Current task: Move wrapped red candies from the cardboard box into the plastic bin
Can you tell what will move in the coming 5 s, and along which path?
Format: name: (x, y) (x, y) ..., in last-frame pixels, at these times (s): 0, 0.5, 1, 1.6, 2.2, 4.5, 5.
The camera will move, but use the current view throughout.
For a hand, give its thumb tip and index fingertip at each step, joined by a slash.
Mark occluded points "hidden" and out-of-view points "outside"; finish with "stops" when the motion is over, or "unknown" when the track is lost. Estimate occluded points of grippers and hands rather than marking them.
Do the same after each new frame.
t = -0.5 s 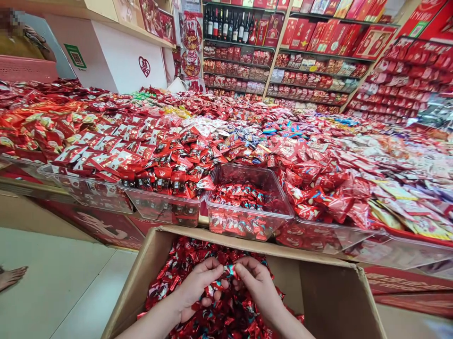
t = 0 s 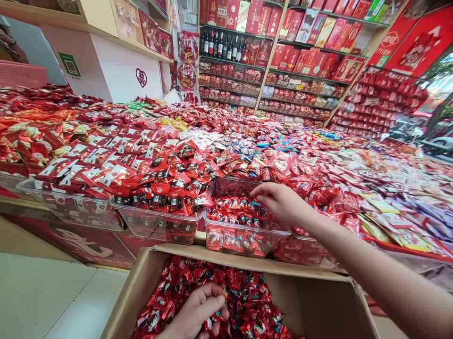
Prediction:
red wrapped candy: hidden hidden (217, 308) (219, 292) (226, 293) hidden hidden
left hand: (226, 294)/(225, 297) (226, 306)/(225, 307) (216, 317)/(222, 298) (225, 297)/(227, 289) (224, 291)/(225, 273) (223, 301)/(224, 295) unknown
right hand: (259, 197)/(251, 198) (237, 210)/(236, 210) (241, 203)/(240, 207) (226, 302)/(226, 307) (229, 300)/(230, 291) (250, 236)/(253, 233) (245, 244)/(251, 242)

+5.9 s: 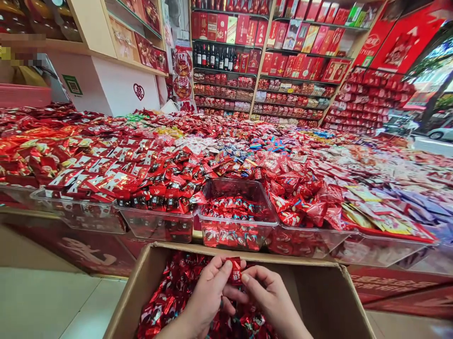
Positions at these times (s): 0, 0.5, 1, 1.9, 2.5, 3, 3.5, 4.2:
red wrapped candy: (234, 270) (237, 270) (236, 278) (212, 197) hidden hidden hidden hidden
red wrapped candy: hidden hidden hidden hidden hidden (208, 273) (222, 275) (224, 277)
left hand: (234, 259)/(238, 260) (235, 268)/(240, 261) (233, 278)/(236, 283) unknown
right hand: (243, 274)/(241, 284) (247, 283)/(240, 272) (244, 287)/(245, 276) (214, 205)/(213, 204) (215, 209)/(215, 206) (218, 222)/(220, 227) (230, 277)/(232, 269) (230, 294)/(226, 286)

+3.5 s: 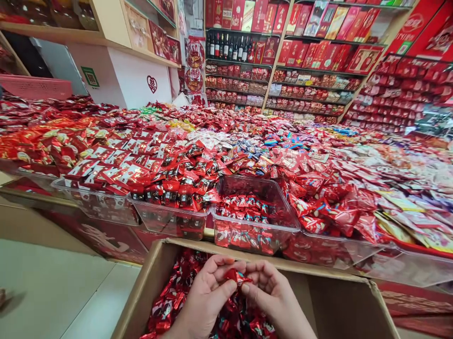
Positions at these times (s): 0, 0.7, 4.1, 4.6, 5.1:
right hand: (245, 281)/(246, 272) (244, 299)/(241, 290) unknown

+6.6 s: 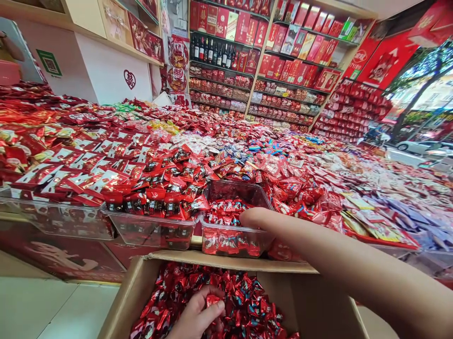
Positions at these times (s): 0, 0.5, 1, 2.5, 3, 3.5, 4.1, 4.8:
red wrapped candy: (213, 301) hidden hidden (228, 196) hidden hidden hidden hidden
red wrapped candy: hidden hidden hidden hidden hidden (218, 279) (242, 281) (242, 291)

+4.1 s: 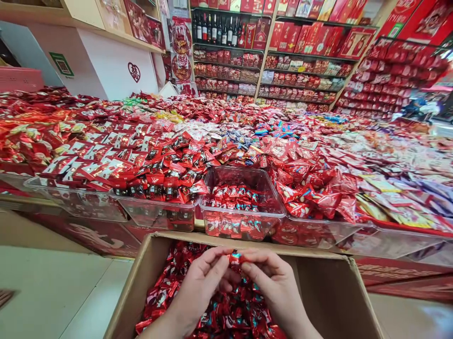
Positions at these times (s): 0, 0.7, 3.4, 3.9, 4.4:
red wrapped candy: hidden hidden hidden (231, 285) (218, 275)
left hand: (229, 260)/(236, 252) (226, 274)/(229, 265) (218, 290)/(219, 283) (226, 284)/(227, 272) (225, 283)/(226, 279)
right hand: (247, 268)/(246, 262) (242, 282)/(236, 277) (233, 316)/(227, 311) (234, 280)/(232, 268) (236, 284)/(227, 275)

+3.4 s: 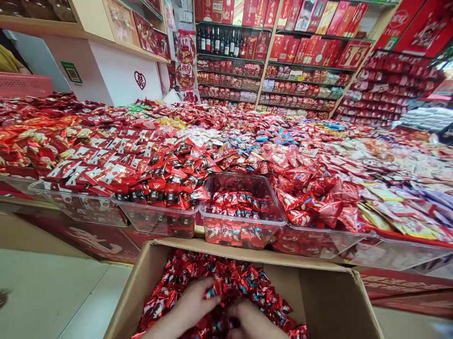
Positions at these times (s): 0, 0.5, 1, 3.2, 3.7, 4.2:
red wrapped candy: hidden (232, 295) (218, 284) (225, 187) (221, 197) hidden
left hand: (218, 300)/(220, 293) (227, 294)/(228, 281) (226, 292)/(227, 288) unknown
right hand: (234, 329)/(228, 323) (235, 289)/(233, 277) (237, 294)/(227, 284) (231, 190)/(232, 185) (221, 191)/(220, 194) (221, 199)/(222, 200)

